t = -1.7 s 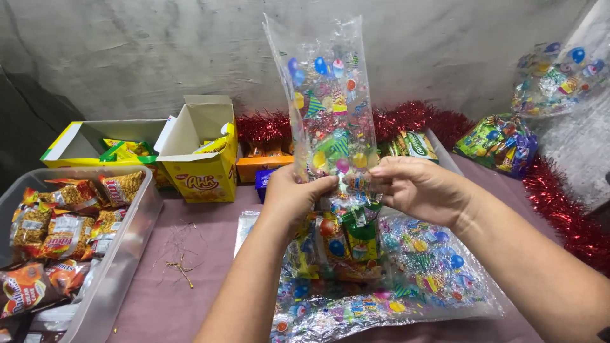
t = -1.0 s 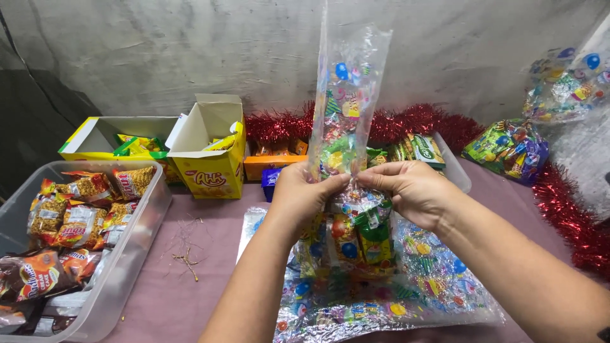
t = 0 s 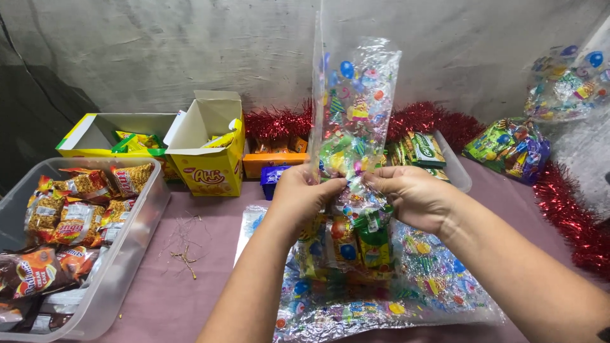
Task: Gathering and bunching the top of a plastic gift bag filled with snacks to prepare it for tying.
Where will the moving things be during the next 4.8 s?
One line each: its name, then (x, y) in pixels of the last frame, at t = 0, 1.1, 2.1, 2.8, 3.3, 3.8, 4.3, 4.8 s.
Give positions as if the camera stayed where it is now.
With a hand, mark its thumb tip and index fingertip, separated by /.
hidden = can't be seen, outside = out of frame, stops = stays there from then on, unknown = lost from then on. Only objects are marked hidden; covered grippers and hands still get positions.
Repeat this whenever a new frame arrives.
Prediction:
balloon-print plastic gift bag filled with snacks: (353, 194) (357, 192) (354, 201) (360, 191) (359, 190) (357, 192) (348, 187) (367, 179)
left hand: (354, 184)/(343, 178) (352, 175)/(349, 169) (361, 196)/(341, 182) (347, 185)/(341, 178) (344, 175)/(335, 174) (349, 169)/(350, 176) (331, 164)/(327, 163) (336, 184)/(338, 177)
right hand: (365, 178)/(364, 179) (358, 168)/(359, 169) (359, 178)/(363, 178) (365, 171)/(367, 174) (365, 162)/(372, 170) (356, 168)/(359, 175) (362, 163)/(357, 165) (373, 154)/(383, 155)

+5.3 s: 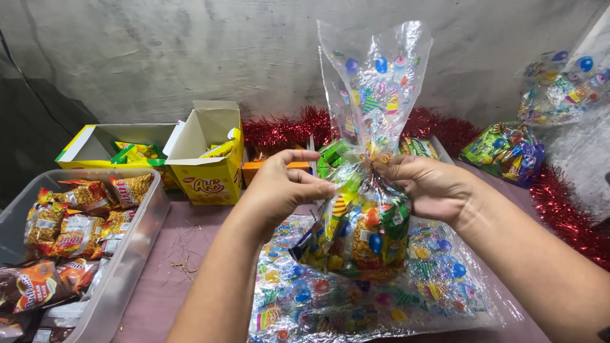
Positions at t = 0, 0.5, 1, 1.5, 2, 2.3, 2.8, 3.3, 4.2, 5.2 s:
balloon-print plastic gift bag filled with snacks: (366, 186) (374, 183) (368, 186) (367, 188) (368, 190) (364, 186) (373, 182) (370, 181) (377, 171) (371, 176)
left hand: (342, 194)/(324, 163) (359, 172)/(342, 173) (332, 179)/(334, 176) (345, 182)/(339, 175) (365, 172)/(354, 175) (356, 170)/(343, 168) (331, 190)/(334, 182) (339, 190)/(338, 185) (338, 178)/(333, 176) (335, 179)/(333, 183)
right hand: (373, 160)/(389, 164) (372, 158)/(390, 158) (360, 164)/(367, 165) (370, 168)/(370, 172) (364, 163)/(374, 181) (360, 165)/(357, 174) (369, 159)/(376, 169) (370, 159)/(363, 167) (370, 144)/(387, 160) (374, 156)/(370, 164)

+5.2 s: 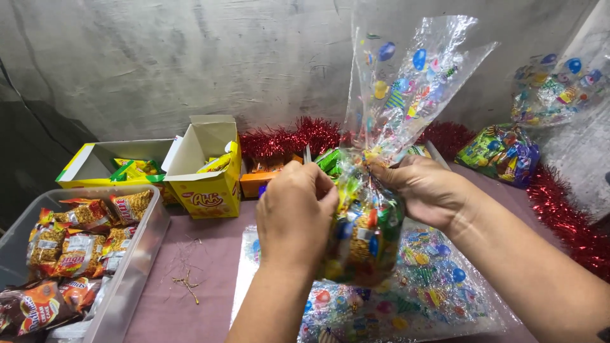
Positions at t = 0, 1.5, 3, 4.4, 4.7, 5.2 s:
balloon-print plastic gift bag filled with snacks: (366, 187) (367, 193) (370, 217) (366, 226) (365, 223) (317, 200)
left hand: (330, 192)/(329, 195) (351, 191)/(337, 191) (346, 214)/(345, 209) (374, 207)/(362, 214) (385, 192)/(377, 190) (310, 172)/(306, 182)
right hand: (369, 167)/(365, 174) (364, 172)/(362, 176) (354, 193)/(361, 194) (344, 208)/(342, 190) (346, 203)/(346, 180) (333, 228)/(332, 187)

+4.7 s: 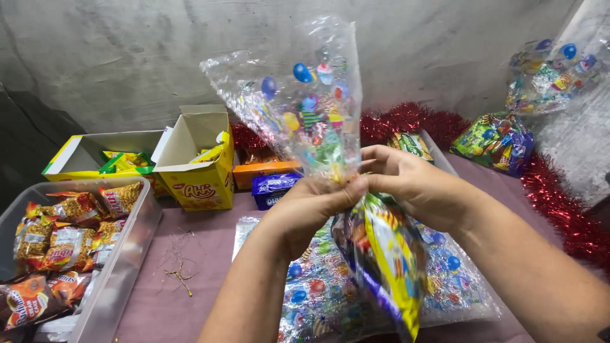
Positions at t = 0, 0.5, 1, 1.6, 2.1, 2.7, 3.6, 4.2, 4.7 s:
balloon-print plastic gift bag filled with snacks: (360, 210) (311, 187) (314, 191) (315, 190) (333, 190) (317, 202) (309, 185) (326, 185) (314, 180)
left hand: (380, 176)/(372, 177) (304, 159)/(300, 170) (317, 161)/(297, 179) (310, 152)/(294, 172) (331, 153)/(347, 161) (311, 171)/(295, 189) (312, 157)/(300, 178) (342, 164)/(315, 180) (312, 141)/(297, 165)
right hand: (341, 189)/(341, 167) (328, 215)/(327, 173) (330, 203)/(330, 198) (346, 176)/(341, 185) (397, 149)/(343, 176) (330, 242)/(326, 190) (326, 199)/(326, 182) (336, 200)/(346, 181) (335, 191)/(336, 190)

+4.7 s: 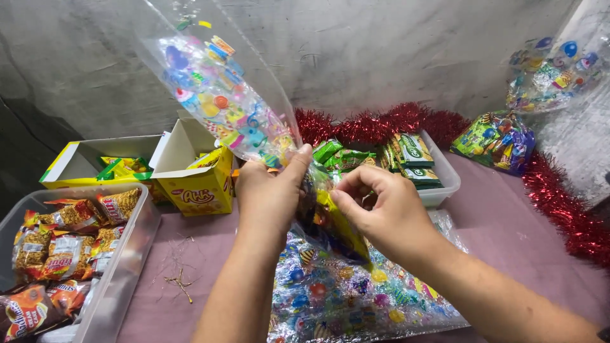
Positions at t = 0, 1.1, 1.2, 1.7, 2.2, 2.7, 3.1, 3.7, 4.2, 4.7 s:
balloon-print plastic gift bag filled with snacks: (313, 185) (301, 188) (301, 187) (301, 192) (303, 197) (303, 194) (294, 193) (321, 203) (310, 189) (330, 189)
left hand: (309, 146)/(295, 170) (293, 158)/(281, 178) (292, 159)/(282, 177) (293, 162)/(265, 176) (291, 173)/(273, 176) (299, 154)/(279, 165) (300, 146)/(282, 153) (334, 168)/(315, 166) (313, 162)/(296, 171) (340, 158)/(319, 170)
right hand: (334, 197)/(334, 195) (334, 213)/(336, 197) (337, 211)/(341, 200) (341, 206)/(339, 203) (324, 223)/(328, 228) (325, 211)/(321, 221) (321, 198)/(339, 184) (347, 237)/(327, 200) (328, 233)/(328, 174) (377, 173)/(314, 183)

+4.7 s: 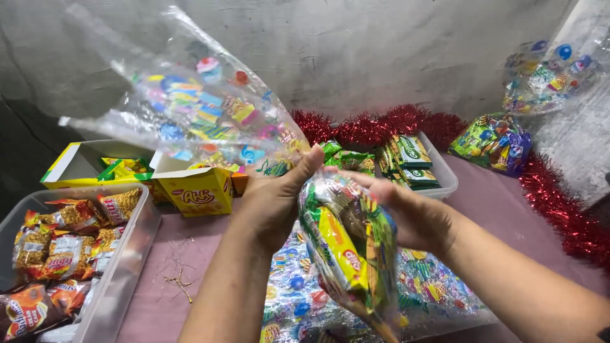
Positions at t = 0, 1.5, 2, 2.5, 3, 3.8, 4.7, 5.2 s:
balloon-print plastic gift bag filled with snacks: (326, 191) (334, 228) (331, 220) (353, 199) (358, 200) (353, 198) (351, 210) (358, 192)
thin gold twist tie: hidden hidden hidden hidden (188, 244) (209, 203) (320, 200) (330, 197)
left hand: (336, 160)/(315, 172) (338, 183)/(318, 192) (318, 190)/(292, 172) (278, 164)/(282, 164) (204, 255)/(190, 259) (204, 205)/(207, 208) (308, 201)/(309, 210) (360, 202)/(352, 196)
right hand: (371, 174)/(310, 185) (322, 216)/(329, 212) (323, 212)/(328, 209) (353, 189)/(350, 185) (357, 190)/(354, 188) (356, 191)/(353, 191) (348, 197)/(345, 199) (349, 187)/(344, 190)

